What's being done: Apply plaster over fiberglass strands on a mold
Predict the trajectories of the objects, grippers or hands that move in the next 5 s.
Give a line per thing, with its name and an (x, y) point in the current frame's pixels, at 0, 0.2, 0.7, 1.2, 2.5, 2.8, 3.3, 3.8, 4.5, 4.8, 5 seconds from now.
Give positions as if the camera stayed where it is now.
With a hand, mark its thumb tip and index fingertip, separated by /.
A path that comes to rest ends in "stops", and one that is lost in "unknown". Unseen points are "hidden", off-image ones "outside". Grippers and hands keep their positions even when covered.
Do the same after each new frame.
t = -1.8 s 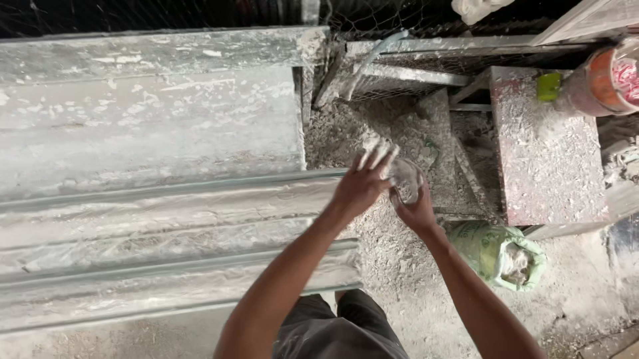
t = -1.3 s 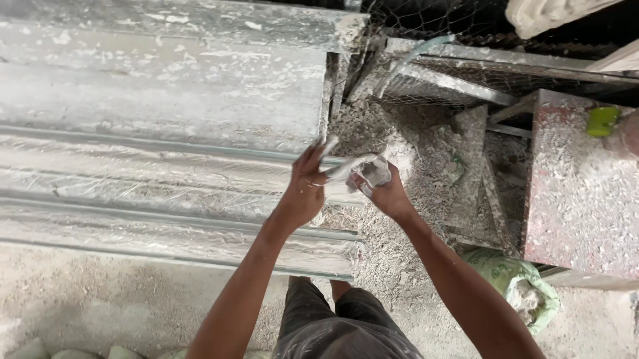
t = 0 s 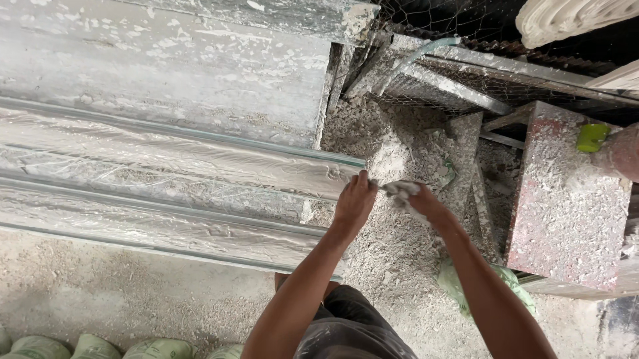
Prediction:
left hand: (368, 192)/(372, 187) (358, 185)/(362, 181) (331, 190)/(327, 181) (350, 209)/(340, 198) (300, 213)/(301, 208) (230, 199)/(235, 196) (87, 169)/(97, 169) outside outside outside outside
right hand: (397, 193)/(391, 189) (397, 191)/(399, 184) (357, 195)/(355, 178) (362, 192)/(356, 176) (307, 192)/(288, 168) (234, 179)/(213, 154) (90, 152)/(64, 125) outside outside outside outside

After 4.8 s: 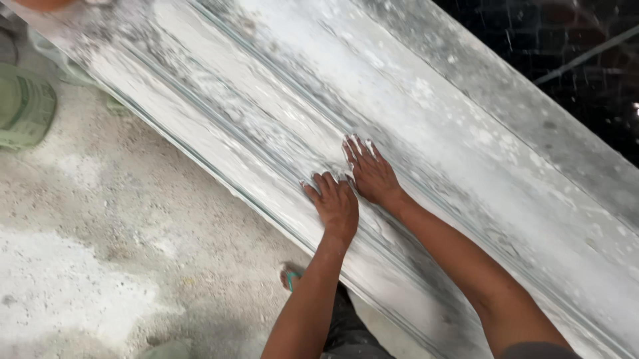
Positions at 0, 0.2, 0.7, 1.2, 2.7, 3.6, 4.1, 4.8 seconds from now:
left hand: (343, 190)/(341, 193) (309, 160)/(307, 163) (210, 79)/(214, 89) (163, 26)/(167, 38) outside (267, 149)/(263, 142) (411, 278)/(405, 262) outside
right hand: (348, 177)/(343, 145) (313, 149)/(308, 115) (223, 77)/(214, 40) (175, 30)/(180, 2) (164, 28)/(187, 15) (326, 152)/(348, 135) (457, 260)/(479, 238) outside

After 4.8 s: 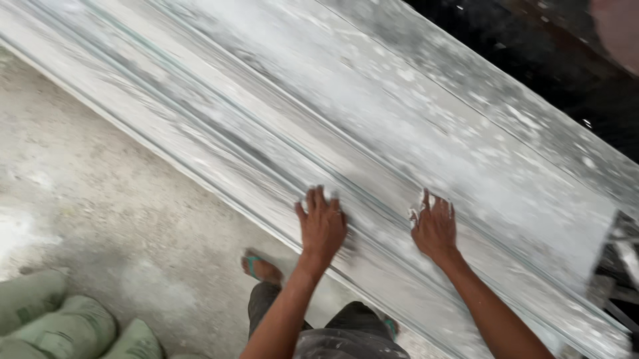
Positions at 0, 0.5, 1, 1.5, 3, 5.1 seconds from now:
left hand: (341, 216)/(335, 200) (484, 311)/(478, 290) (496, 331)/(489, 312) (378, 281)/(370, 272) outside unknown
right hand: (412, 217)/(427, 192) (544, 321)/(555, 294) (560, 347)/(559, 315) (432, 247)/(428, 223) outside outside

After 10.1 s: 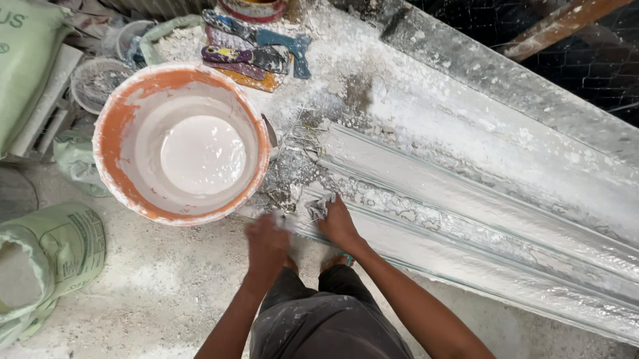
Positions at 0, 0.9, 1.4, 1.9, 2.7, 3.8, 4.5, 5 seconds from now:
thin string loop: (308, 142) (308, 142) (308, 142) (308, 142) (308, 142) (327, 139) (312, 135) (312, 137)
left hand: (282, 231)/(279, 230) (300, 242)/(301, 230) (349, 250)/(344, 237) (301, 238)/(302, 224) (304, 236)/(303, 220) (313, 139)/(316, 135) (302, 143)/(303, 145) (302, 142)/(299, 140)
right hand: (318, 221)/(323, 208) (351, 237)/(356, 228) (397, 232)/(401, 227) (338, 197)/(349, 186) (348, 245)/(356, 220) (347, 153)/(349, 139) (320, 158)/(319, 139) (322, 152)/(322, 143)

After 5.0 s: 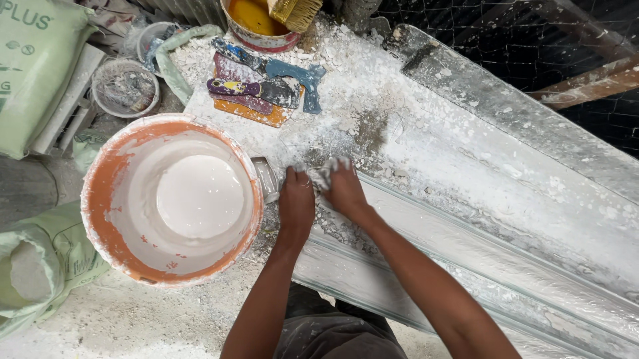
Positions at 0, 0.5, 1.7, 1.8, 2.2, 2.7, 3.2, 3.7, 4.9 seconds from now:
thin string loop: (316, 177) (329, 178) (338, 184) (342, 187) hidden hidden hidden hidden hidden
left hand: (304, 181)/(301, 178) (309, 179)/(307, 179) (334, 213)/(334, 211) (341, 208)/(339, 200) (335, 209)/(336, 192) (371, 220)/(366, 207) (336, 204)/(328, 194) (331, 209)/(328, 198) (315, 226)/(311, 221)
right hand: (326, 187)/(327, 176) (356, 179)/(358, 175) (349, 193)/(354, 190) (355, 196)/(358, 192) (408, 228)/(413, 217) (435, 239)/(443, 226) (332, 192)/(332, 168) (365, 215)/(374, 196) (330, 178)/(319, 157)

